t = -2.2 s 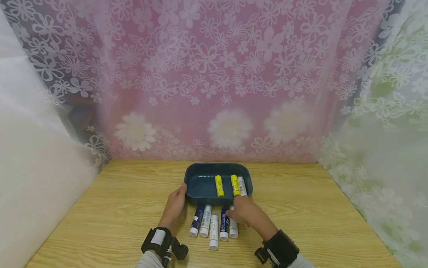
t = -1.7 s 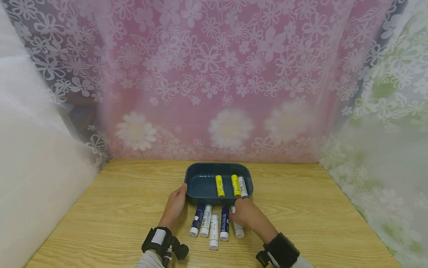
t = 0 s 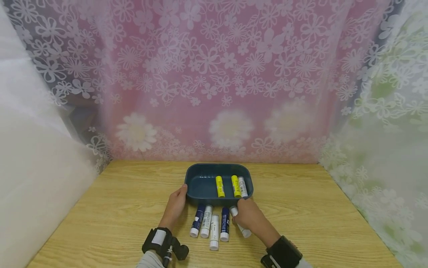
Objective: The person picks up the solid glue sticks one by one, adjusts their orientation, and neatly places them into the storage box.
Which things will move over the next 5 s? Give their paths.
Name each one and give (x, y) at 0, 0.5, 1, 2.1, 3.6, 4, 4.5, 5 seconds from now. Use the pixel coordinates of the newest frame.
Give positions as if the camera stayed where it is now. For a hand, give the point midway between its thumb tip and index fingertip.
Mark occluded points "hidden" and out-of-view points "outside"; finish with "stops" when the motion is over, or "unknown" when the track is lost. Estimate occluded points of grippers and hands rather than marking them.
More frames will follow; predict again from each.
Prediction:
white glue stick: (240, 223) (240, 223) (240, 222) (242, 221) (244, 200) (247, 189) (244, 180) (240, 177)
right hand: (239, 217) (239, 216) (240, 215) (242, 215) (244, 197) (248, 187) (245, 179) (241, 173)

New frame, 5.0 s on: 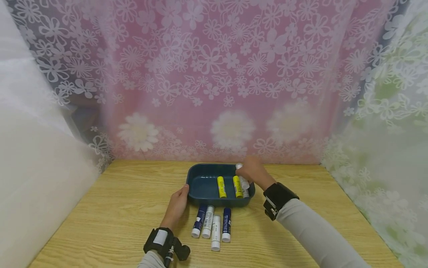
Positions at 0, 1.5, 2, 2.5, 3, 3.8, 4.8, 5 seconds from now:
white glue stick: (242, 177) (233, 178) (231, 183) (230, 186) stops
right hand: (243, 174) (234, 175) (231, 179) (231, 181) stops

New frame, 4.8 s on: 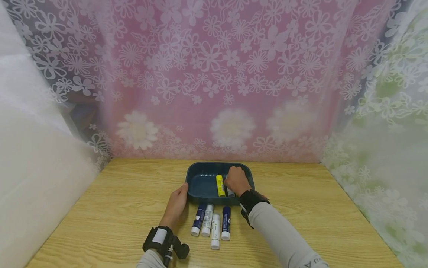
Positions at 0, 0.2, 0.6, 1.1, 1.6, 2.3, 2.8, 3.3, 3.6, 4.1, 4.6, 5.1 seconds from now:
right hand: (230, 181) (230, 182) (231, 182) (229, 174) (229, 166) (247, 160) (256, 175) (255, 182) (256, 184) (256, 186) stops

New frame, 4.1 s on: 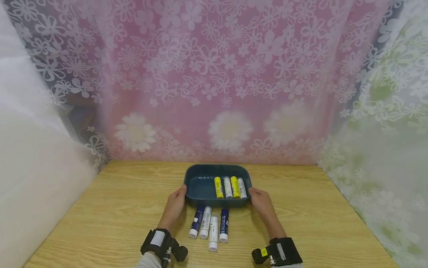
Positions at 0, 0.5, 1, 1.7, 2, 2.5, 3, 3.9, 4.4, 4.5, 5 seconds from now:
left hand: (188, 185) (188, 185) (188, 185) (188, 185) (189, 185) (189, 186) (189, 191) (188, 187) (193, 186) (195, 190) (202, 207)

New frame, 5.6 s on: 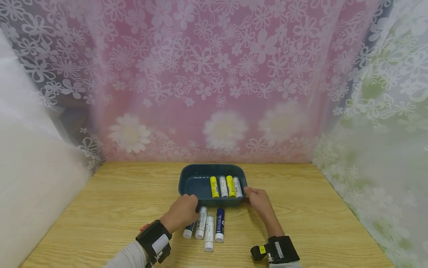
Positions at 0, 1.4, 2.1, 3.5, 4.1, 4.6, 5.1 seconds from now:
dark blue glue stick with white base: (191, 223) (190, 222) (190, 220) (192, 216) (192, 212) (195, 203) (195, 188)
left hand: (200, 212) (195, 216) (193, 216) (193, 214) (194, 213) (196, 203) (199, 188)

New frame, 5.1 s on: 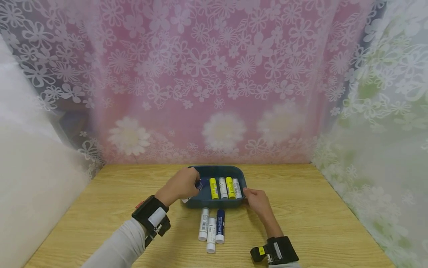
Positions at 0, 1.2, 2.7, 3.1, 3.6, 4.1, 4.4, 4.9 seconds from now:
dark blue glue stick with white base: (195, 190) (202, 169) (209, 188) stops
left hand: (199, 190) (207, 169) (213, 187) stops

